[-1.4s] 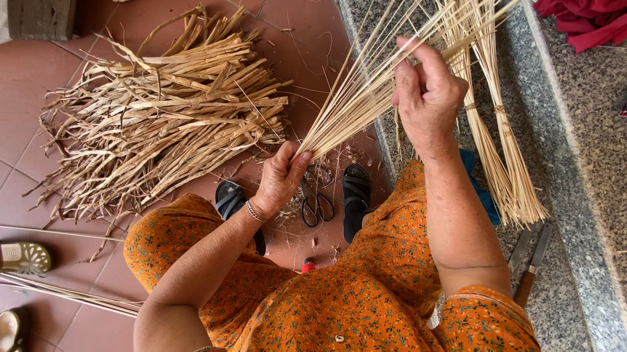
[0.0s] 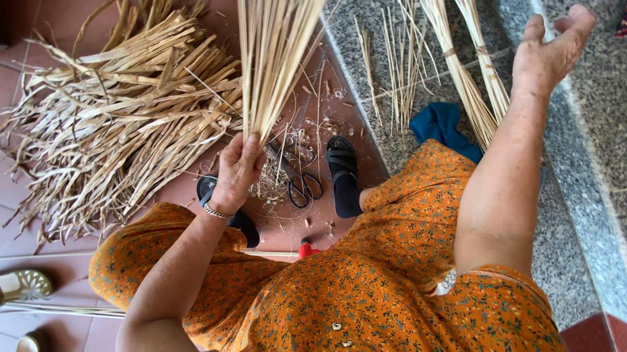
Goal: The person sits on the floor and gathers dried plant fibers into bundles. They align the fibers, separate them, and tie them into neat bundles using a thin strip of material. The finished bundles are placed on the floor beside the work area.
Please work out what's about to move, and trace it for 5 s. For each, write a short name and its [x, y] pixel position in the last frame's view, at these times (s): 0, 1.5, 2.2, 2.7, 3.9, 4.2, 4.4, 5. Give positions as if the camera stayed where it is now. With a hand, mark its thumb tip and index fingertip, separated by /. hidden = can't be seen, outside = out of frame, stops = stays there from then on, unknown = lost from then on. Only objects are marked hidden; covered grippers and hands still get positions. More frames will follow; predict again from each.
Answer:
bunch of thin pale reed strips: [272, 54] [321, 65] [321, 71] [321, 72] [330, 75] [273, 65] [257, 58] [296, 62]
single pale reed strip: hidden hidden hidden hidden [378, 47] [413, 33] [477, 43] hidden
left hand: [255, 138]/[262, 148] [275, 143]/[276, 142] [274, 147]/[277, 143] [276, 146]/[277, 141] [278, 148]/[275, 153] [246, 137]/[248, 145] [237, 130]/[239, 143] [271, 146]/[270, 147]
right hand: [549, 16]/[564, 6] [363, 38]/[372, 7] [357, 49]/[366, 40] [352, 52]/[363, 62] [427, 19]/[424, 29] [495, 26]/[495, 26] [515, 43]/[516, 40] [427, 32]/[426, 34]

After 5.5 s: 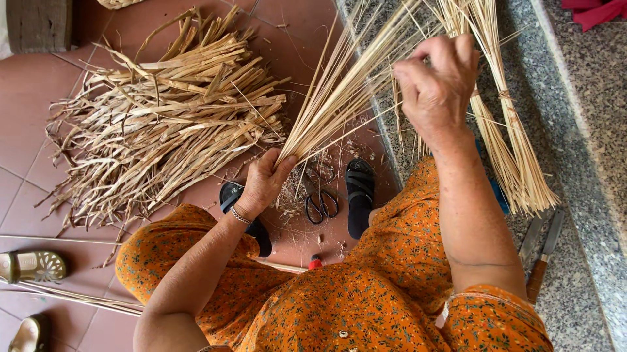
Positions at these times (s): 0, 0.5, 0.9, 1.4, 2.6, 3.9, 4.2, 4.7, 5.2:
bunch of thin pale reed strips: [335, 90] [288, 73] [298, 77] [340, 97] [382, 121] [262, 61] [295, 81] [272, 89] [261, 92]
single pale reed strip: [377, 83] [508, 47] hidden hidden hidden hidden hidden hidden hidden
single pale reed strip: hidden hidden hidden hidden [421, 94] [454, 85] [392, 82] [341, 41] [328, 70]
left hand: [294, 159]/[287, 164] [265, 147]/[267, 154] [278, 150]/[279, 154] [298, 168]/[299, 167] [302, 175]/[291, 174] [257, 140]/[263, 151] [282, 152]/[294, 158] [271, 156]/[277, 159] [279, 159]/[279, 159]
right hand: [397, 66]/[399, 76] [525, 77]/[525, 66] [494, 98]/[513, 81] [414, 52]/[411, 47] [431, 52]/[431, 49] [572, 40]/[565, 45] [467, 23]/[458, 28] [413, 9]/outside [277, 116]/[280, 107]

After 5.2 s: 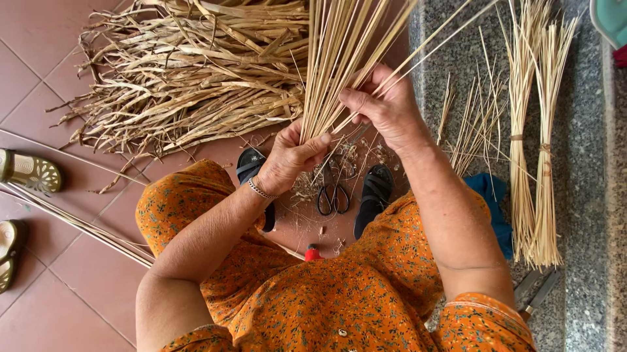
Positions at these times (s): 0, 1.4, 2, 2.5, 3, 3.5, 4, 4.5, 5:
bunch of thin pale reed strips: [335, 64] [364, 80] [368, 93] [373, 94] [378, 92] [378, 94] [363, 88] [400, 119] [394, 109]
left hand: [327, 136]/[325, 137] [310, 153]/[312, 155] [308, 156]/[310, 159] [309, 157]/[309, 157] [309, 158]/[313, 158] [308, 160]/[313, 162] [302, 155]/[305, 159] [305, 161]/[306, 150] [306, 157]/[297, 157]
right hand: [343, 93]/[346, 85] [421, 37]/[432, 48] [566, 38]/[560, 45] [411, 58]/[417, 71] [489, 28]/[490, 37] [420, 62]/[421, 61] [566, 20]/[551, 36] [464, 43]/[466, 27] [458, 40]/[453, 49]

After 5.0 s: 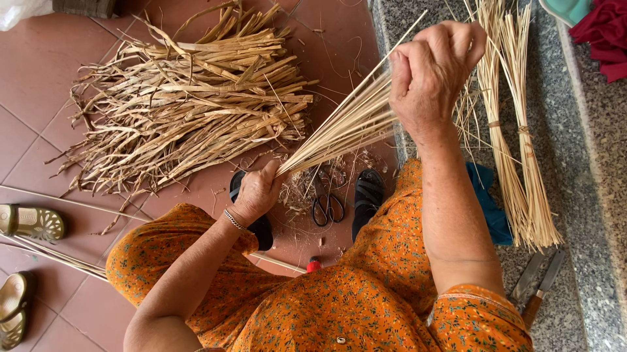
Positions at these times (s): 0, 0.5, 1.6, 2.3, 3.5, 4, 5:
bunch of thin pale reed strips: [358, 117] [350, 115] [286, 71] [283, 79] [261, 77] [296, 69] [366, 69]
left hand: [286, 173]/[277, 175] [265, 167]/[264, 169] [266, 145]/[272, 152] [275, 137]/[283, 143] [277, 129]/[289, 133] [291, 138]/[297, 152] [268, 136]/[305, 130]
right hand: [400, 49]/[398, 57] [393, 70]/[391, 86] [341, 144]/[340, 129] [298, 115]/[292, 102] [294, 132]/[286, 128] [308, 102]/[307, 62] [328, 81]/[314, 95]

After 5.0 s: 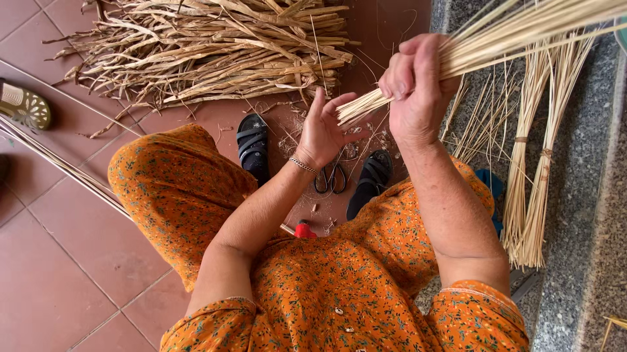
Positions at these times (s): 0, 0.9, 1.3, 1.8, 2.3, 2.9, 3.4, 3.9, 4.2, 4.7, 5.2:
bunch of thin pale reed strips: [480, 44] [406, 48] [332, 39] [306, 34] [312, 20] [281, 17] [301, 9] [336, 24] [411, 48] [415, 52] [403, 48]
thin curly fiber strand: hidden hidden hidden [349, 105] [374, 82] [432, 44] [399, 107] hidden hidden hidden hidden
left hand: [316, 89]/[354, 95] [381, 98]/[379, 79] [336, 43]/[349, 49] [313, 35]/[325, 31] [318, 46]/[335, 41] [291, 39]/[303, 51] [313, 53]/[321, 57] [317, 55]/[333, 64] [362, 105]/[369, 118] [364, 115]/[357, 117] [355, 104]/[354, 113]
right hand: [430, 44]/[404, 57] [409, 25]/[379, 33] [368, 57]/[362, 40] [359, 119]/[364, 116] [390, 96]/[396, 94] [458, 69]/[466, 70] [439, 122]/[444, 120] [434, 97]/[449, 79] [416, 74]/[408, 50] [414, 62]/[413, 55] [407, 71]/[405, 64]

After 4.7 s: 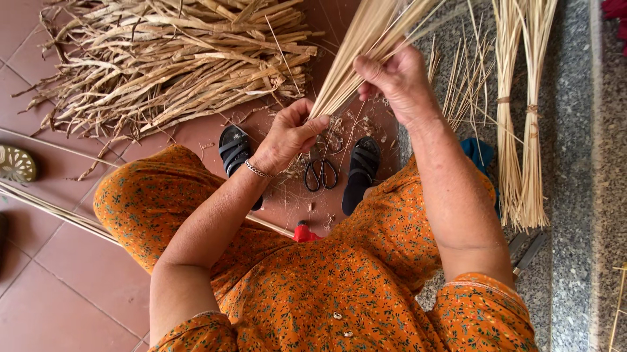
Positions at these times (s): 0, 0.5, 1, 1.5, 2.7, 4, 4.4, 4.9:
bunch of thin pale reed strips: [361, 49] [348, 47] [344, 45] [329, 45] [322, 43] [314, 41] [328, 41] [323, 51]
single pale reed strip: hidden hidden hidden hidden [404, 57] [363, 74] [369, 67] [442, 53]
left hand: [325, 118]/[320, 120] [313, 109]/[316, 117] [311, 112]/[314, 114] [308, 114]/[304, 116] [309, 114]/[310, 113] [307, 112]/[308, 116] [311, 114]/[311, 118] [294, 118]/[296, 119]
right hand: [360, 59]/[360, 52] [357, 68]/[354, 61] [353, 69]/[351, 52] [360, 58]/[364, 62] [352, 64]/[354, 55] [377, 54]/[386, 59] [377, 53]/[377, 55] [512, 19]/[506, 22]

